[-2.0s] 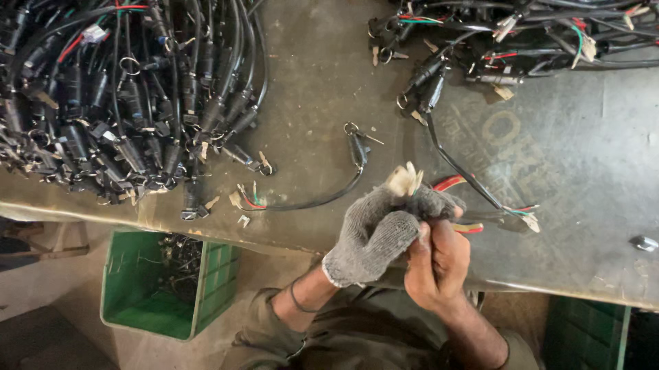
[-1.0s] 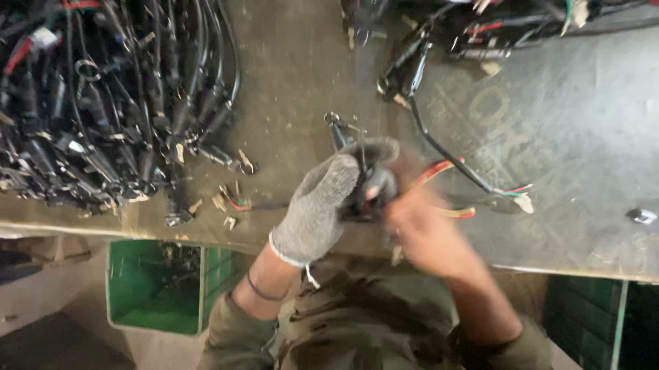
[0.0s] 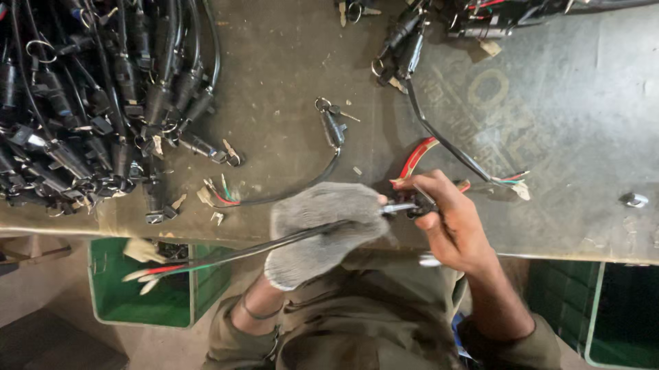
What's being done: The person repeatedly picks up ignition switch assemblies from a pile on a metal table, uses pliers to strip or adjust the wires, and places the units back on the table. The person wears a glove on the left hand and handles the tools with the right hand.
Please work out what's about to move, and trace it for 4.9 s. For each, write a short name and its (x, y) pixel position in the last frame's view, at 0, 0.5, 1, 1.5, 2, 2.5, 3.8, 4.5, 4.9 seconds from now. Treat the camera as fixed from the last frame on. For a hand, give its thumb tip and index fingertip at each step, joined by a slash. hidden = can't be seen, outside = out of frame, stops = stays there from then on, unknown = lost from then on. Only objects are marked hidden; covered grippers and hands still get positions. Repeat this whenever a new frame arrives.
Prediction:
red and yellow handled pliers: (414, 170) (414, 170) (414, 170) (414, 170) (414, 170) (414, 170) (425, 202) (421, 205) (419, 202)
black ignition switch with long cable: (345, 222) (355, 220) (352, 213) (352, 194) (343, 216) (355, 188) (418, 187) (421, 186) (426, 178)
left hand: (378, 232)/(367, 213) (406, 232)/(395, 199) (400, 224)/(399, 200) (392, 208)/(392, 184) (378, 244)/(388, 203) (382, 228)/(386, 220) (373, 215)/(386, 164) (382, 221)/(374, 170) (386, 217)/(377, 157)
right hand: (419, 213)/(408, 180) (404, 221)/(410, 190) (398, 223)/(399, 188) (399, 213)/(396, 187) (379, 233)/(374, 231) (386, 229)/(372, 199) (388, 190)/(423, 186) (401, 204)/(419, 187) (397, 212)/(414, 194)

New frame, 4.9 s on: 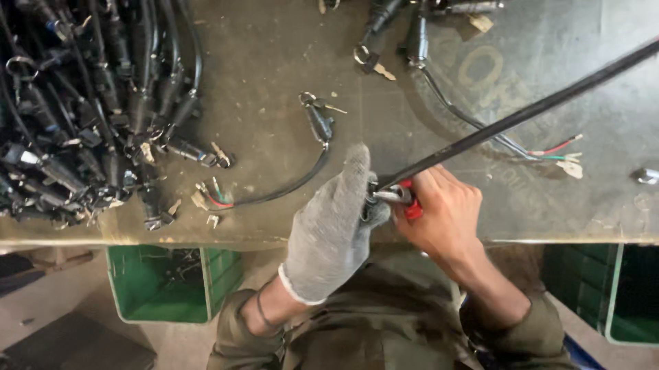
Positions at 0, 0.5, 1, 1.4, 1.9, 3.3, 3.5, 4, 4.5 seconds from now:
red and yellow handled pliers: (406, 196) (396, 199) (427, 180) (427, 180) (471, 169) (439, 141) (453, 131) stops
black ignition switch with long cable: (412, 171) (376, 209) hidden hidden hidden hidden hidden hidden hidden
black ignition switch with bent cable: (441, 98) (441, 98) (444, 99) (419, 153) (389, 138) (281, 163) (9, 148) hidden hidden
black ignition switch with short curved cable: (316, 164) (316, 164) (316, 164) (316, 164) (316, 164) (316, 164) (316, 164) (377, 144) (394, 157)
left hand: (375, 212)/(358, 152) (360, 228)/(363, 173) (153, 101)/(62, 38) (416, 193)/(409, 145) (389, 191)/(372, 143) (305, 176)/(273, 141) (79, 117)/outside (386, 206)/(368, 163) (392, 204)/(379, 171)
right hand: (391, 205)/(406, 186) (383, 201)/(399, 180) (419, 99)/(439, 62) (464, 139)/(482, 110) (470, 187)/(451, 166) (414, 163)/(450, 112) (360, 176)/(341, 135) (393, 164)/(387, 149) (438, 151)/(479, 114)

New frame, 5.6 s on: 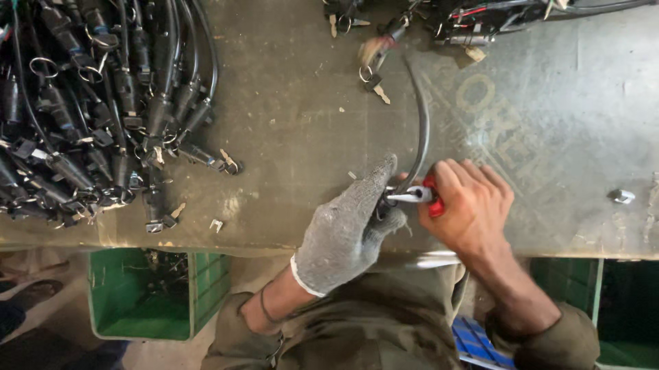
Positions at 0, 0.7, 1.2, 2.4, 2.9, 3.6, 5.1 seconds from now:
red and yellow handled pliers: (424, 194) (409, 205) (424, 165) (425, 171) stops
black ignition switch with short curved cable: (414, 170) (403, 175) (119, 128) hidden hidden hidden hidden
black ignition switch with beige connector: hidden hidden hidden (393, 193) (348, 217) (344, 196) hidden
left hand: (402, 220)/(392, 164) (386, 228)/(376, 169) (172, 139)/(122, 99) (374, 257)/(370, 215) (382, 243)/(386, 208) (316, 195)/(339, 151) (341, 198)/(345, 158)
right hand: (423, 194)/(437, 186) (393, 212)/(408, 195) (410, 165)/(440, 123) (424, 191)/(396, 184) (362, 235)/(344, 242) (356, 233)/(357, 190) unknown

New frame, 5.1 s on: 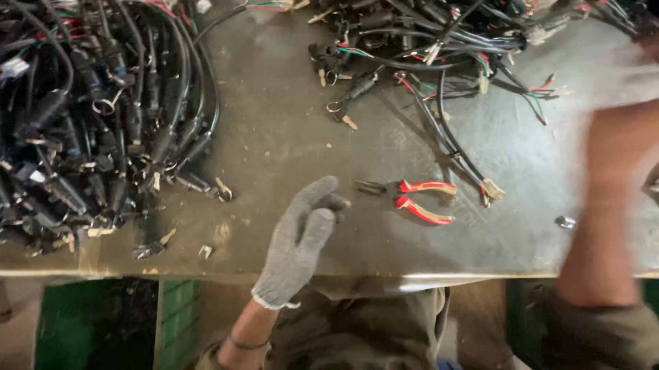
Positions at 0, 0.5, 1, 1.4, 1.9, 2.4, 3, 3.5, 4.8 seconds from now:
black ignition switch with red, green and white wires: hidden (404, 162) (389, 190) (330, 233) (298, 199) (398, 235) (358, 226) (318, 233) (348, 198)
left hand: (332, 216)/(334, 183) (364, 216)/(346, 176) (363, 237)/(369, 217) (348, 216)/(360, 211) (330, 213)/(346, 188) (407, 252)/(390, 225) (335, 215)/(339, 195) (347, 241)/(343, 225) (369, 233)/(361, 216)

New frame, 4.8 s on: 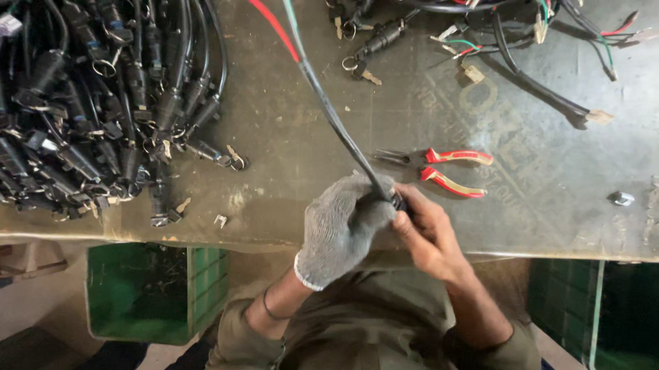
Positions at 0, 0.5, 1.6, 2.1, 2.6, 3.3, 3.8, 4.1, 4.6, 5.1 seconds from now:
red and yellow handled pliers: (429, 164) (429, 164) (435, 187) (435, 194) (436, 181) (425, 197) (443, 141) (452, 134) stops
black ignition switch with red, green and white wires: (367, 170) (319, 176) (332, 170) (335, 170) (356, 170) (372, 183) (309, 176) (343, 188) (338, 221) (338, 226)
left hand: (388, 209)/(380, 191) (338, 195)/(345, 169) (344, 197)/(365, 163) (352, 201)/(369, 170) (352, 194)/(391, 173) (355, 189)/(404, 202) (314, 192)/(349, 175) (371, 201)/(372, 172) (376, 222)/(366, 204) (377, 227)/(363, 206)
right hand: (392, 216)/(385, 189) (392, 208)/(415, 170) (424, 163)/(451, 164) (426, 172)/(467, 181) (425, 169)/(475, 153) (418, 166)/(470, 176) (410, 161)/(444, 124) (385, 211)/(396, 172) (387, 210)/(386, 186) (383, 219)/(381, 196)

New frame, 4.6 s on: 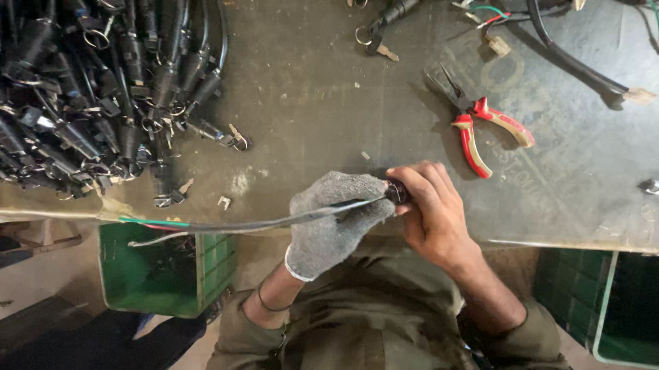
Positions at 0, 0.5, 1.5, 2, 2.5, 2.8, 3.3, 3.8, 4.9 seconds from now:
red and yellow handled pliers: (472, 115) (472, 115) (472, 115) (472, 115) (472, 115) (465, 113) (447, 191) (423, 196) (411, 201)
black ignition switch with red, green and white wires: (345, 208) (344, 212) (357, 169) (357, 189) (400, 143) (386, 134) (441, 180) (434, 185) (417, 149)
left hand: (385, 208)/(375, 189) (385, 215)/(371, 192) (390, 203)/(383, 180) (394, 239)/(407, 211) (400, 196)/(404, 158) (376, 170)/(386, 152) (394, 202)/(418, 171) (393, 221)/(396, 163) (383, 201)/(388, 151)
right hand: (397, 196)/(397, 171) (392, 205)/(391, 181) (402, 197)/(393, 185) (401, 220)/(390, 220) (417, 182)/(420, 160) (430, 151)/(491, 112) (425, 184)/(433, 160) (401, 188)/(427, 180) (393, 205)/(411, 190)

